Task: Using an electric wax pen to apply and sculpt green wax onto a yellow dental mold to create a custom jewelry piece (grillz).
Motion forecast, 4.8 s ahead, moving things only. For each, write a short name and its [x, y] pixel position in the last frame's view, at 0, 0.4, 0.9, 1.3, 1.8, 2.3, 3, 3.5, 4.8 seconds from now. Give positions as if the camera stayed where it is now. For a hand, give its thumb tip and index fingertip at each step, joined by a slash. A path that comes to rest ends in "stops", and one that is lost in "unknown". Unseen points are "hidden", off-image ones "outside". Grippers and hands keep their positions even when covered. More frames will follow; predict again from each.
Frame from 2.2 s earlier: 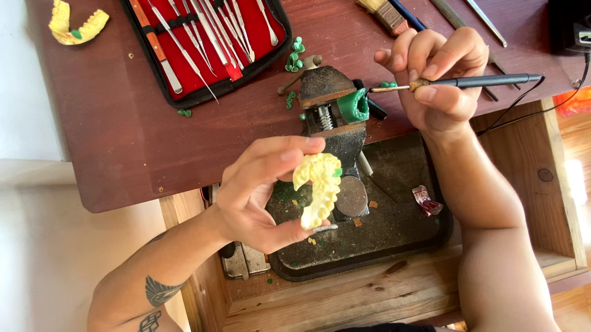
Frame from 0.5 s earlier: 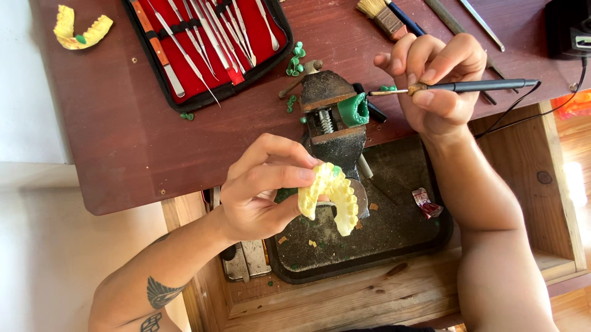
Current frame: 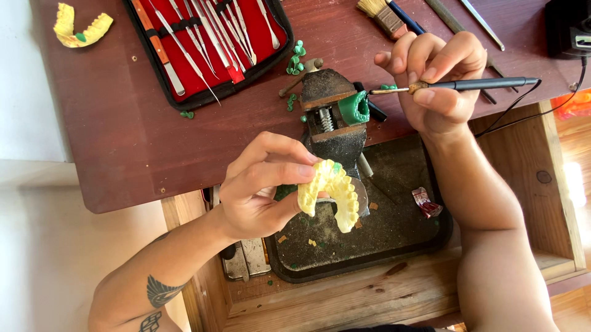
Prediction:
yellow dental mold with green wax tooth: [331, 184] [331, 184] [331, 184] [331, 185] [331, 184] [330, 183] [325, 184] [322, 182] [319, 178]
corded electric wax pen: [454, 86] [453, 85] [455, 86] [454, 86] [455, 86] [459, 86] [448, 168] stops
left hand: [318, 194]/[307, 174] [318, 193]/[307, 173] [320, 193]/[309, 173] [318, 193]/[307, 173] [316, 193]/[307, 173] [310, 192]/[307, 171] [313, 184]/[305, 171] [307, 180]/[305, 166] [304, 181]/[307, 146]
right hand: [415, 94]/[433, 78] [414, 94]/[433, 77] [417, 93]/[434, 78] [417, 94]/[433, 78] [416, 95]/[435, 77] [421, 93]/[439, 78] [397, 179]/[418, 165] stops

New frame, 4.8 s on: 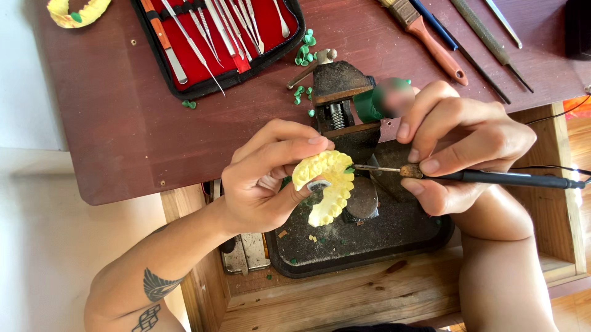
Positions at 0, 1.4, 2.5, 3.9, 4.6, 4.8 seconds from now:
left hand: [313, 180]/[318, 144] [329, 187]/[314, 164] [329, 189]/[314, 168] stops

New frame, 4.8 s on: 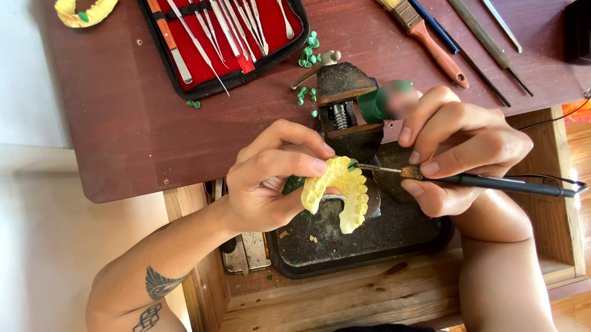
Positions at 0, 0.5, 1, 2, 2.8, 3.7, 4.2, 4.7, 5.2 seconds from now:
corded electric wax pen: [464, 180] [463, 178] [464, 178] [466, 174] [467, 175] [468, 174] [469, 174] [480, 166] [473, 171]
left hand: [334, 189]/[320, 168] [334, 189]/[320, 168] [331, 189]/[320, 168] [327, 188]/[321, 170] [323, 187]/[323, 172] [329, 189]/[320, 171] [330, 191]/[320, 172] [327, 187]/[320, 170] [323, 184]/[317, 172]
right hand: [410, 182]/[431, 172] [410, 180]/[433, 170] [410, 181]/[433, 170] [411, 173]/[434, 163] [412, 172]/[435, 164] [412, 170]/[436, 162] [412, 170]/[436, 162] [427, 168]/[448, 157] [414, 166]/[439, 160]

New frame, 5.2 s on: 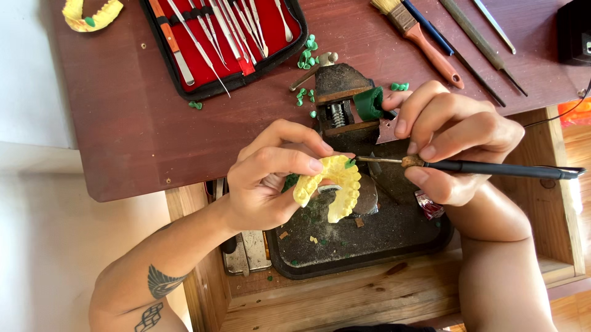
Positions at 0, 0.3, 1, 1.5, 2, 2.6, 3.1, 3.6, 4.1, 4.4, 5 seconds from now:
yellow dental mold with green wax tooth: [332, 180] [319, 173] [303, 166] [301, 182] [323, 190] [329, 184] [332, 184] [322, 184] [322, 174] [311, 174] [313, 185]
corded electric wax pen: [466, 167] [481, 132] [469, 69] [466, 74] [464, 82] [467, 88] [471, 84] [473, 83] [469, 83] stops
left hand: [321, 180]/[316, 168] [316, 172]/[314, 161] [297, 165]/[296, 137] [288, 205]/[282, 201] [317, 215]/[295, 203] [337, 202]/[317, 199] [333, 190]/[320, 200] [321, 177]/[326, 217] [338, 179]/[339, 181] [326, 171]/[329, 184] [327, 187]/[329, 195]
right hand: [410, 162]/[433, 156] [449, 142]/[466, 120] [459, 75]/[460, 60] [452, 81]/[456, 65] [445, 95]/[451, 71] [445, 103]/[453, 81] [448, 95]/[456, 75] [450, 96]/[458, 75] [435, 92]/[448, 74] stops

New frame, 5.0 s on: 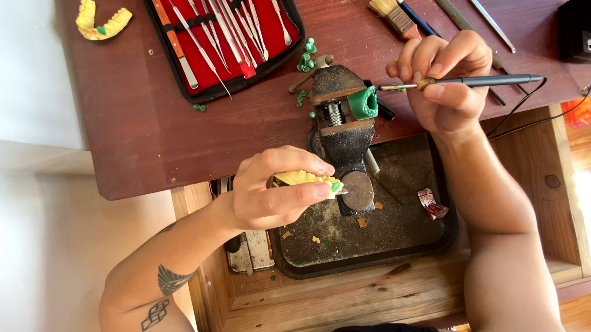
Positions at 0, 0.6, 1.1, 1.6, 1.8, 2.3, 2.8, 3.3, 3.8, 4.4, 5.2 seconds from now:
yellow dental mold with green wax tooth: [309, 182] [309, 185] [310, 180] [316, 182] [316, 182] [312, 183] [315, 187] [331, 186] stops
left hand: [324, 184]/[325, 190] [319, 184]/[322, 193] [341, 196]/[319, 183] [337, 198]/[326, 183] [337, 197]/[327, 184] [328, 186]/[321, 183] [327, 195]/[303, 178] [339, 208]/[329, 170] [340, 212]/[330, 166] [338, 215]/[331, 166] [336, 215]/[331, 164]

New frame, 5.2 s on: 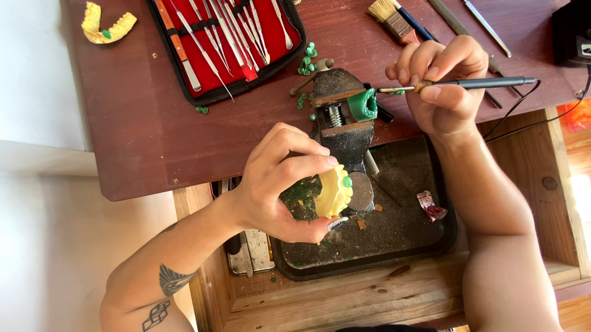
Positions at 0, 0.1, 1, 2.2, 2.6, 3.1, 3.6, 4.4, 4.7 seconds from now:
yellow dental mold with green wax tooth: [333, 190] [333, 190] [311, 184] stops
corded electric wax pen: [457, 85] [458, 85] [457, 166] [446, 169] stops
left hand: [336, 214]/[332, 164] [335, 213]/[331, 165] [295, 208]/[336, 161] [295, 207]/[338, 160] [296, 207]/[338, 162] stops
right hand: [422, 92]/[437, 77] [422, 92]/[439, 76] [407, 185]/[422, 169] [397, 184]/[411, 171] [395, 184]/[411, 171] [396, 184]/[409, 171] [396, 181]/[409, 169] [396, 181]/[409, 166] [399, 179]/[412, 164]

